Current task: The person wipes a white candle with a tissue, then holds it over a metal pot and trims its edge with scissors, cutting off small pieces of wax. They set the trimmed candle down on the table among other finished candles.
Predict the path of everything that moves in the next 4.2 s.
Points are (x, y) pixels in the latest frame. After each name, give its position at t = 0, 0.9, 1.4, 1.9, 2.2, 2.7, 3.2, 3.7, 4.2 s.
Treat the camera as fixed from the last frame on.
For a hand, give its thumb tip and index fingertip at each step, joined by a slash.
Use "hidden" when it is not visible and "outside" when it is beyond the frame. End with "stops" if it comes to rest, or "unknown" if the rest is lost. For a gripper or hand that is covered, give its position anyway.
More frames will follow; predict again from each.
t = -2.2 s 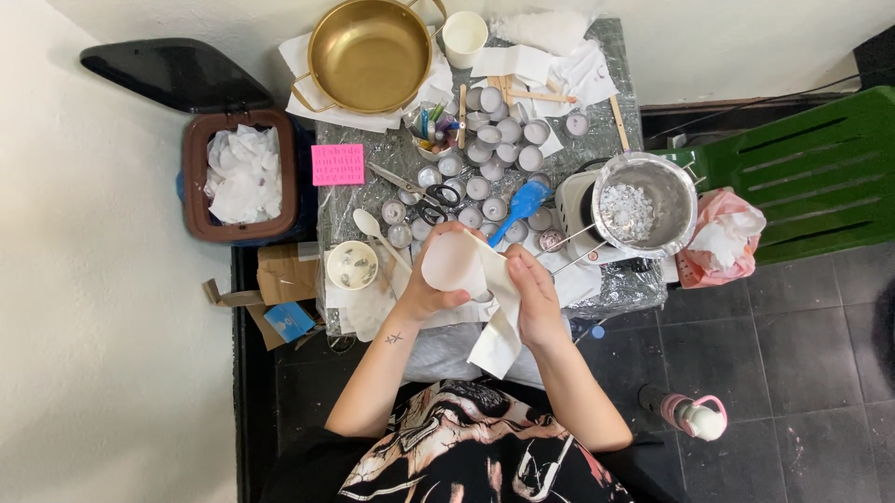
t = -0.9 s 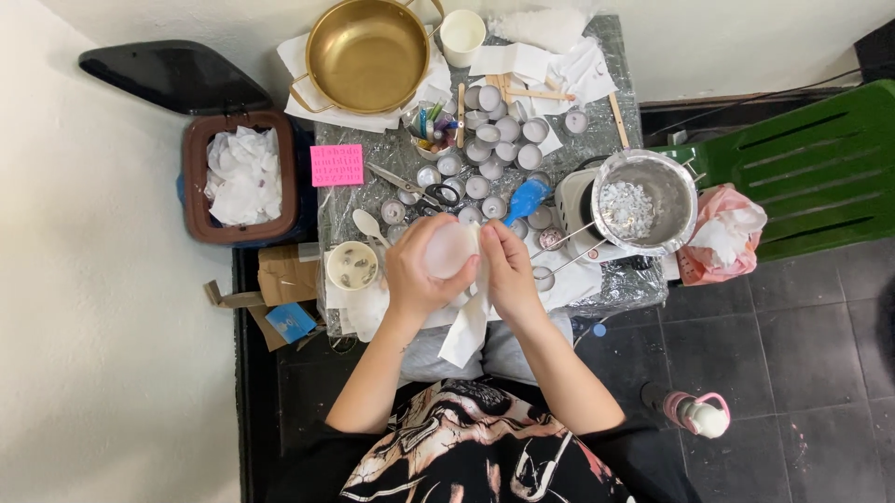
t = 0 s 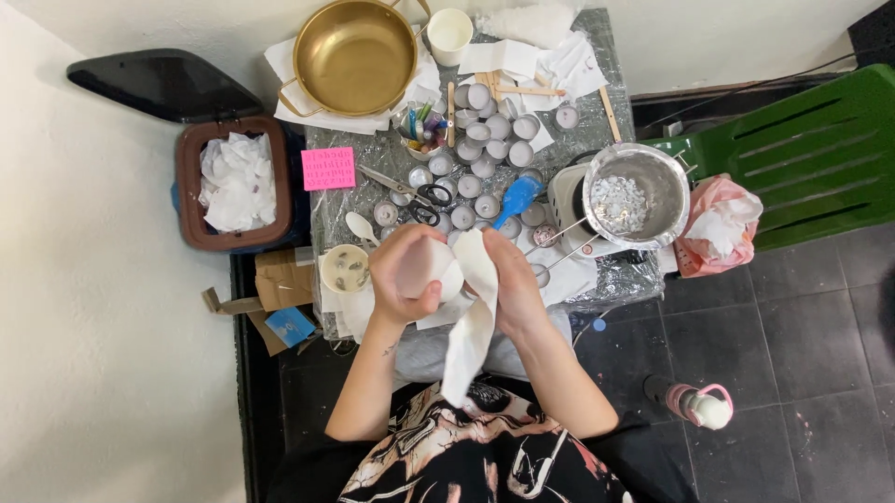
pale pink-white candle: (424, 267) (420, 235) (449, 236) (415, 224) (428, 234) (432, 240) (434, 240) (439, 245) (445, 246)
torn white paper strip: (466, 349) (443, 333) (452, 338) (468, 350) (474, 336) (481, 344) (472, 347) (468, 335) (478, 338)
torn white paper cup with base: (470, 261) (449, 244) (455, 259) (438, 243) (444, 246) (453, 250) (462, 254) (456, 271) (451, 268)
left hand: (441, 279)/(435, 235) (437, 251)/(433, 236) (419, 236)/(465, 233) (424, 238)/(416, 216) (446, 261)/(429, 221) (451, 268)/(433, 225) (438, 261)/(440, 232) (431, 254)/(448, 239) (410, 232)/(455, 240)
right hand: (492, 236)/(472, 244) (450, 252)/(453, 265) (470, 259)/(455, 272) (472, 258)/(470, 233) (462, 246)/(466, 235) (469, 246)/(466, 247) (484, 241)/(479, 243) (477, 247)/(476, 261) (490, 246)/(478, 256)

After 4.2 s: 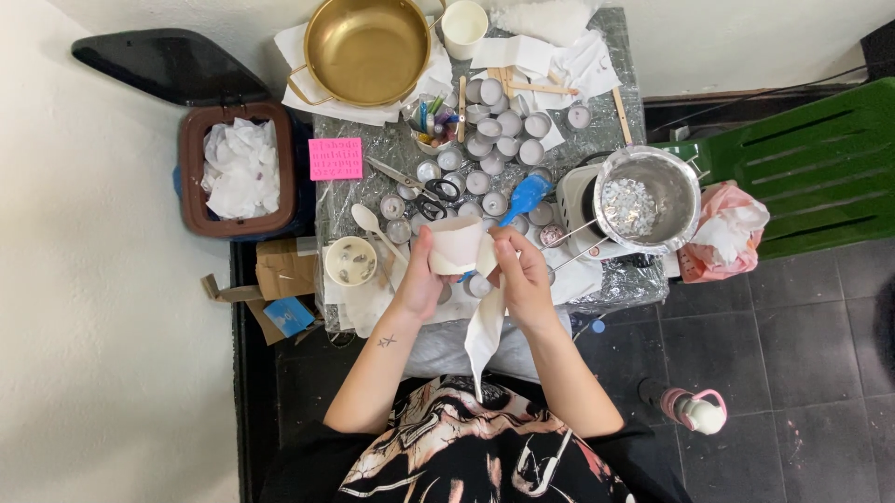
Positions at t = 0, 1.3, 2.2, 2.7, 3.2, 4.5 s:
pale pink-white candle: (453, 242) (443, 238) (450, 248) (465, 254) (460, 266) (469, 244)
torn white paper strip: (484, 335) (448, 338) (465, 330) (457, 319) (482, 326) (589, 350)
torn white paper cup with base: (459, 264) (478, 237) (504, 241) (503, 233) (515, 252) (497, 223)
left hand: (419, 226)/(463, 236) (414, 237)/(451, 205) (460, 273)/(460, 229) (467, 286)/(460, 210) (475, 294)/(457, 232) (484, 263)/(459, 211)
right hand: (500, 243)/(487, 253) (509, 227)/(488, 252) (491, 240)/(482, 252) (494, 242)/(484, 237) (480, 243)/(473, 245) (656, 261)/(640, 267)

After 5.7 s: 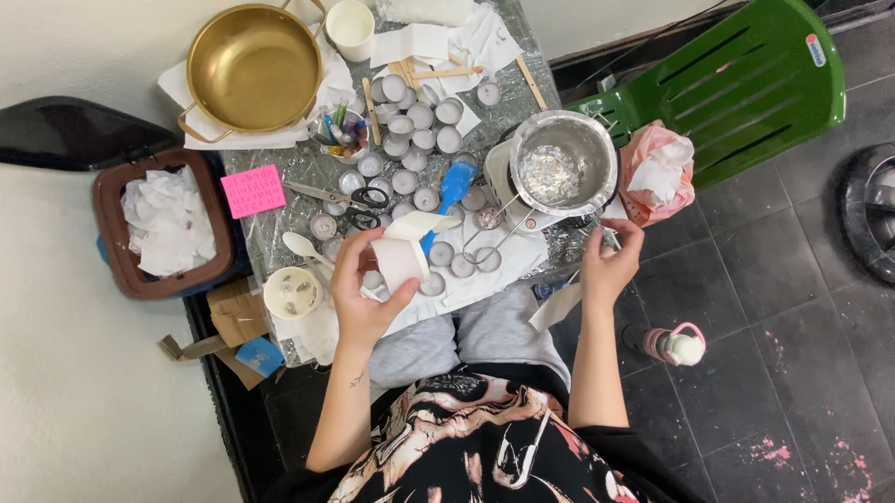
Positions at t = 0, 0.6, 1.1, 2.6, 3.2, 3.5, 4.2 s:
pale pink-white candle: (397, 261) (368, 263) (371, 268) (387, 294) (376, 264) (381, 273) (373, 311)
torn white paper strip: (554, 309) (459, 370) (411, 342) (433, 369) (434, 331) (422, 321) (431, 349)
torn white paper cup with base: (418, 231) (410, 240) (426, 238) (407, 245) (433, 241) (447, 251) (402, 300)
left hand: (415, 279)/(379, 232) (382, 287)/(354, 219) (376, 267)/(357, 234) (413, 301)/(372, 261) (384, 270)/(366, 236) (403, 278)/(363, 242) (374, 337)/(354, 283)
right hand: (597, 230)/(607, 227) (403, 268)/(395, 234) (399, 246)/(390, 264) (423, 225)/(410, 238) (379, 277)/(376, 244) (409, 250)/(389, 246) (464, 197)/(456, 221)

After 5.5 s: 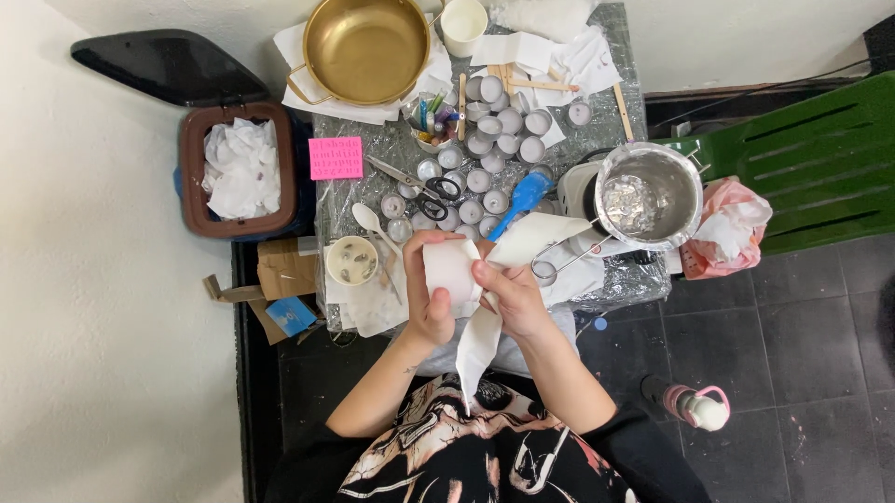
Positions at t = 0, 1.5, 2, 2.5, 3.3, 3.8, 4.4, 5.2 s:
pale pink-white candle: (449, 270) (449, 265) (450, 268) (450, 271) (467, 254) (469, 251) (426, 227) (440, 222)
torn white paper cup with base: (503, 256) (486, 266) (485, 275) (489, 279) (501, 279) (504, 280) (517, 244) (536, 249)
left hand: (445, 292)/(439, 237) (423, 261)/(457, 230) (421, 266)/(459, 236) (417, 270)/(458, 241) (428, 232)/(493, 222) (430, 232)/(492, 224) (455, 239)/(417, 194) (439, 236)/(440, 191)
right hand: (482, 266)/(477, 272) (501, 261)/(489, 262) (505, 270)/(491, 274) (512, 276)/(483, 262) (531, 281)/(503, 248) (527, 298)/(521, 282) (553, 243)/(516, 252) (551, 252)/(542, 245)

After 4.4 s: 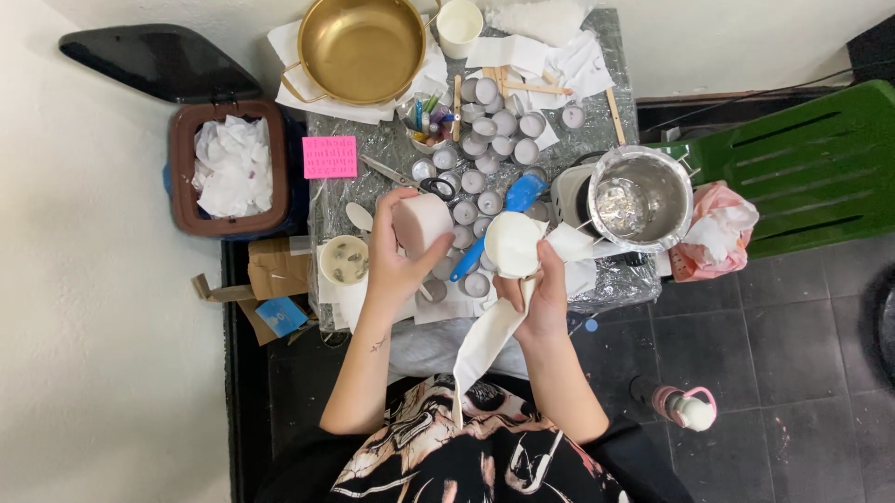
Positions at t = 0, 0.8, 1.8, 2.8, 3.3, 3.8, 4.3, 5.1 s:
pale pink-white candle: (422, 226) (438, 222) (404, 192) (388, 129) (382, 140) stops
torn white paper strip: (484, 344) (486, 347) (493, 348) (495, 350) (472, 299) (454, 250) (442, 296) (444, 290)
torn white paper cup with base: (513, 245) (532, 250) (540, 256) (528, 267) (513, 220) (492, 228) (469, 232) (451, 229)
left hand: (451, 239)/(414, 193) (436, 236)/(437, 191) (435, 212)/(370, 144) (406, 156)/(371, 90) (474, 312)/(492, 279) (447, 273)/(455, 234) (435, 241)/(456, 217) (438, 230)/(451, 217)
right hand: (549, 244)/(512, 253) (547, 253)/(537, 246) (553, 260)/(543, 244) (542, 270)/(544, 250) (529, 221)/(534, 200) (501, 247)/(500, 233) (480, 258)/(477, 244) (510, 246)/(511, 214)

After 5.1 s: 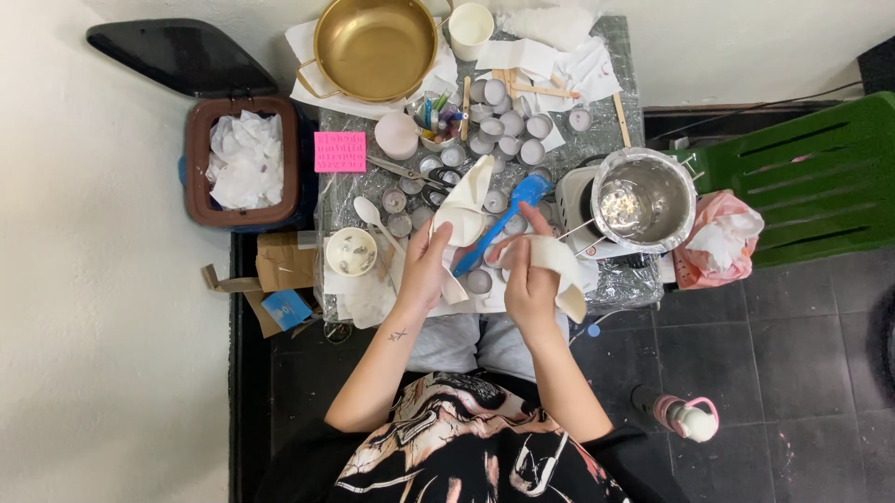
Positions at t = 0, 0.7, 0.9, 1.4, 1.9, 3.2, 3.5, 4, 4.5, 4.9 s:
torn white paper strip: (452, 284) (459, 186) (489, 232) (443, 275) (344, 272) (227, 174) (236, 191) stops
torn white paper cup with base: (460, 224) (450, 225) (466, 250) (412, 253) (331, 246) (213, 169) (222, 182) stops
left hand: (447, 225)/(459, 213) (437, 232)/(444, 228) (448, 246)/(461, 234) (408, 238)/(438, 226) (323, 257)/(324, 221) (229, 164)/(181, 144) (207, 244)/(187, 231) (376, 257)/(368, 239) (438, 268)/(435, 257) (424, 220)/(418, 203)
right hand: (519, 240)/(520, 208) (448, 281)/(451, 222) (475, 262)/(513, 200) (432, 266)/(420, 234) (318, 292)/(278, 213) (282, 223)/(256, 188) (367, 254)/(348, 220) (546, 303)/(533, 285) (542, 308)/(532, 284) (498, 282)/(490, 260)

